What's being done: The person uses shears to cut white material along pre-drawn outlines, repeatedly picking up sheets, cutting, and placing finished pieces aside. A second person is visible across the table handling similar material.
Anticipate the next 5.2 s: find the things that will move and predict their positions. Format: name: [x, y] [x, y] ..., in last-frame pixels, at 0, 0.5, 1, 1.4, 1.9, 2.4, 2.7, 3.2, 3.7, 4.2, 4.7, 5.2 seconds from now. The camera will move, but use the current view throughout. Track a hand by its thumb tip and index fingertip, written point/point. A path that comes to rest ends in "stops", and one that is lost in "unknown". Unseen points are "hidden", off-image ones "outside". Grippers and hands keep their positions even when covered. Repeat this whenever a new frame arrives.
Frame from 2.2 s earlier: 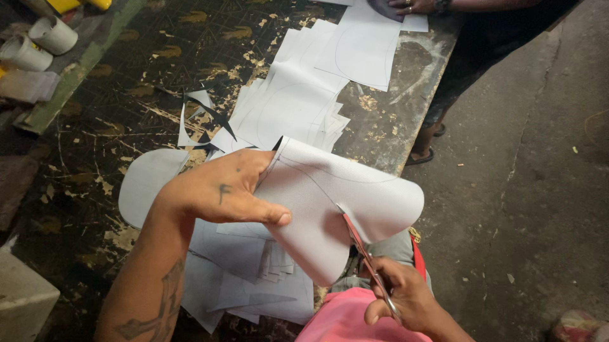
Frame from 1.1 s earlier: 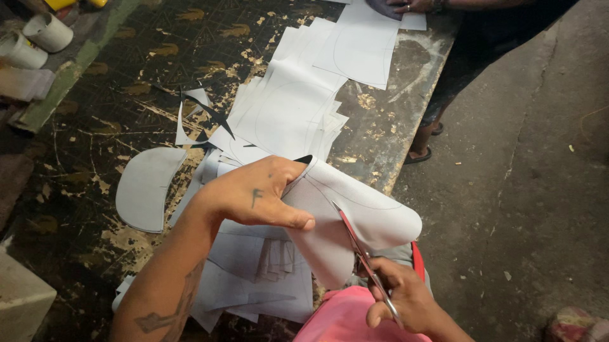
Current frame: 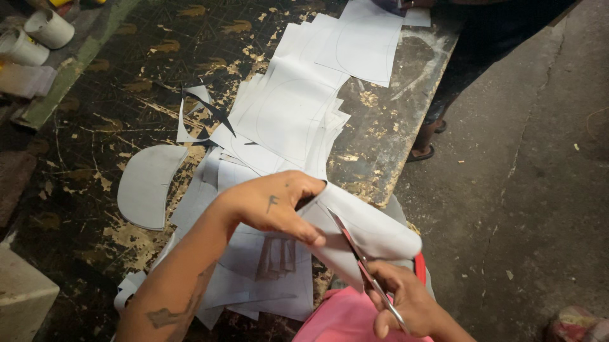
metal shears with red trim: [363, 263] [360, 266] [351, 264] [341, 262] [334, 254] [352, 246] [349, 252] [345, 252] [346, 250] [347, 249] [351, 249] [354, 248]
white curved cutout piece: [333, 249] [334, 261] [317, 268] [302, 264] [276, 243] [265, 246] [266, 243] [264, 189] [270, 206] [266, 208] [268, 207] [271, 208]
left hand: [318, 245]/[335, 223] [317, 253]/[342, 231] [300, 257]/[329, 234] [284, 257]/[310, 237] [245, 229]/[252, 211] [250, 283]/[252, 278] [269, 275]/[276, 269] [288, 216]/[293, 212] [304, 217]/[306, 211] [308, 218]/[312, 214] [308, 215]/[312, 211] [309, 220]/[310, 217]
right hand: [372, 334]/[359, 283] [375, 328]/[354, 282] [363, 327]/[351, 284] [351, 321]/[349, 285] [342, 309]/[337, 276] [351, 293]/[351, 270] [350, 301]/[349, 275] [363, 315]/[347, 273] [355, 311]/[344, 271] [360, 308]/[346, 271] [352, 307]/[349, 273] [348, 304]/[351, 275]

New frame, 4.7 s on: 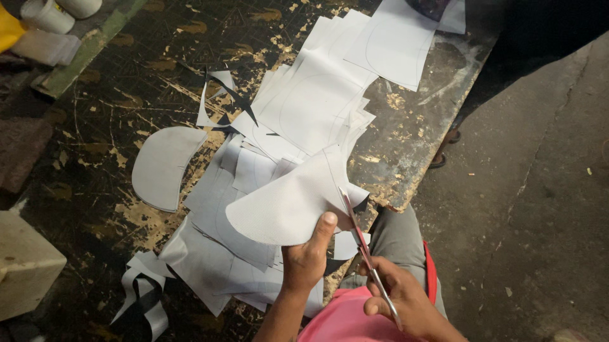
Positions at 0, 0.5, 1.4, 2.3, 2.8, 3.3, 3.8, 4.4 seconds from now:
metal shears with red trim: [364, 251] [366, 250] [386, 251] [386, 252] [384, 251] [395, 251] stops
white curved cutout piece: [288, 202] [289, 202] [320, 210] [320, 214] [317, 211] [332, 218] [333, 229] [338, 232]
left hand: [329, 214]/[332, 210] [327, 219]/[328, 215] [309, 234]/[312, 217] [314, 239]/[314, 222] [292, 232]/[294, 210] [312, 258]/[302, 216] [316, 269]/[313, 233] [330, 276]/[326, 242]
right hand: [364, 309]/[359, 274] [358, 305]/[361, 276] [384, 313]/[377, 268] [379, 304]/[377, 272] [375, 304]/[379, 277] [392, 313]/[382, 258] [391, 306]/[378, 260] [388, 301]/[377, 259]

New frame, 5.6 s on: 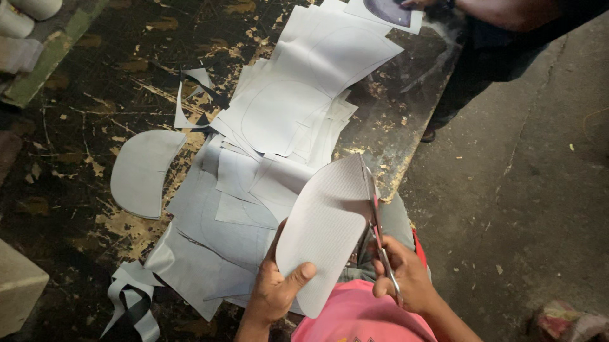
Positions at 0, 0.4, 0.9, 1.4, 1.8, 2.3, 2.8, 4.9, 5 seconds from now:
metal shears with red trim: [378, 236] [377, 237] [377, 236] [376, 236] [372, 234] [371, 232] [358, 227] [367, 216] [365, 219]
white curved cutout piece: [322, 231] [321, 231] [322, 231] [322, 230] [318, 232] [321, 241] [302, 251] [155, 168] [156, 168]
left hand: [314, 260]/[305, 218] [312, 261]/[302, 218] [314, 262]/[304, 218] [319, 266]/[309, 221] [317, 269]/[304, 224] [318, 277]/[303, 231] [295, 271]/[283, 233] [120, 181]/[115, 164] [121, 181]/[116, 164]
right hand: [365, 288]/[370, 254] [367, 295]/[369, 253] [372, 288]/[368, 253] [360, 281]/[367, 255] [358, 279]/[363, 255] [358, 273]/[360, 249] [349, 269]/[351, 244] [344, 246]/[354, 229] [342, 245]/[352, 228]

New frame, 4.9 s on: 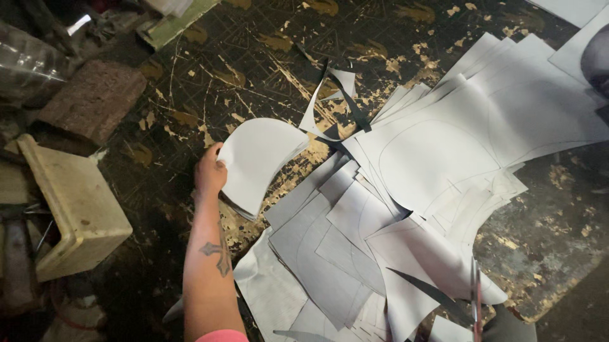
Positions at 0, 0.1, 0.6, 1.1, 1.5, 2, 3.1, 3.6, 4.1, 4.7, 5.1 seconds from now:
metal shears with red trim: [477, 309] [472, 310] [469, 311] [479, 322] outside outside outside outside outside outside outside
white sheet with drawn outline: [423, 266] [423, 266] [423, 266] [423, 266] [431, 266] [338, 207] [313, 230] [319, 230] [327, 232] [497, 300] [488, 313]
left hand: [219, 162]/[220, 142] [220, 161]/[221, 143] [222, 162]/[223, 143] [288, 181]/[280, 161] [426, 244]/[412, 220] [302, 236]/[300, 223] [308, 268]/[277, 258] [289, 259]/[268, 252] [321, 259]/[322, 252] [488, 341]/[476, 296] outside/[481, 316]
right hand: [435, 331]/[451, 312] [432, 328]/[448, 310] [431, 330]/[447, 311] outside/[464, 331] outside outside outside outside outside outside outside

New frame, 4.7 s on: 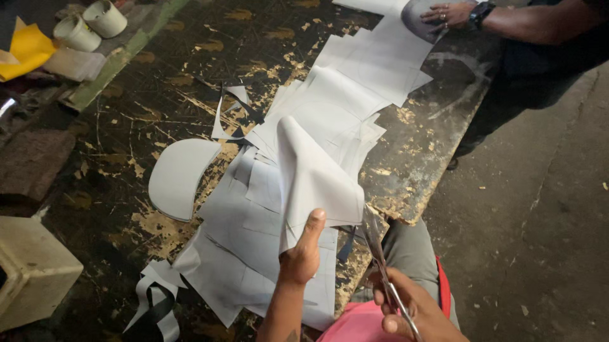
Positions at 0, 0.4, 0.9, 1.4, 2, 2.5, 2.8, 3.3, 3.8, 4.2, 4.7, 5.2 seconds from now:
metal shears with red trim: [382, 266] [377, 264] [379, 263] [381, 264] [382, 263] [382, 264] [392, 260] [388, 261] [385, 263] [388, 263] [395, 264] [392, 261]
white sheet with drawn outline: [314, 185] [316, 198] [319, 201] [320, 200] [319, 196] [318, 197] [342, 211] [335, 211] [331, 209] [334, 207] [330, 220] [326, 219]
left hand: [316, 212]/[321, 197] [333, 227]/[328, 209] [333, 227]/[335, 217] [331, 226]/[342, 217] [330, 225]/[335, 214] [341, 228]/[341, 222] [355, 252]/[357, 246] [352, 254]/[355, 243] [343, 253]/[343, 238] [333, 244]/[334, 238] [345, 258]/[340, 232] [334, 255]/[329, 229]
right hand: [385, 321]/[375, 281] [374, 319]/[368, 281] [379, 316]/[370, 280] [376, 321]/[368, 282] [370, 314]/[373, 283] [371, 318]/[373, 287] [389, 320]/[375, 273] [383, 320]/[374, 273] [372, 317]/[374, 279] [372, 318]/[377, 282] [383, 314]/[378, 274] [390, 321]/[377, 277]

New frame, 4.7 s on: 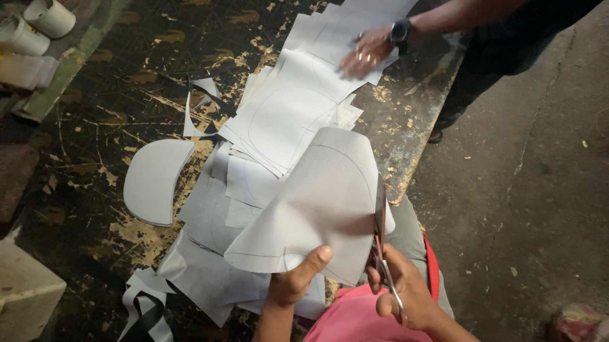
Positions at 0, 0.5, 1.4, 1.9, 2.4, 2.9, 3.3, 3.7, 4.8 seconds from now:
white sheet with drawn outline: [316, 209] [312, 208] [299, 211] [294, 210] [281, 207] [274, 207] [281, 196] [289, 193] [297, 200]
left hand: [327, 249]/[321, 223] [315, 248]/[310, 221] [307, 259]/[299, 229] [291, 256]/[284, 217] [278, 253]/[271, 213] [263, 251]/[258, 207] [267, 225]/[261, 193] [274, 230]/[267, 196] [273, 245]/[273, 214]

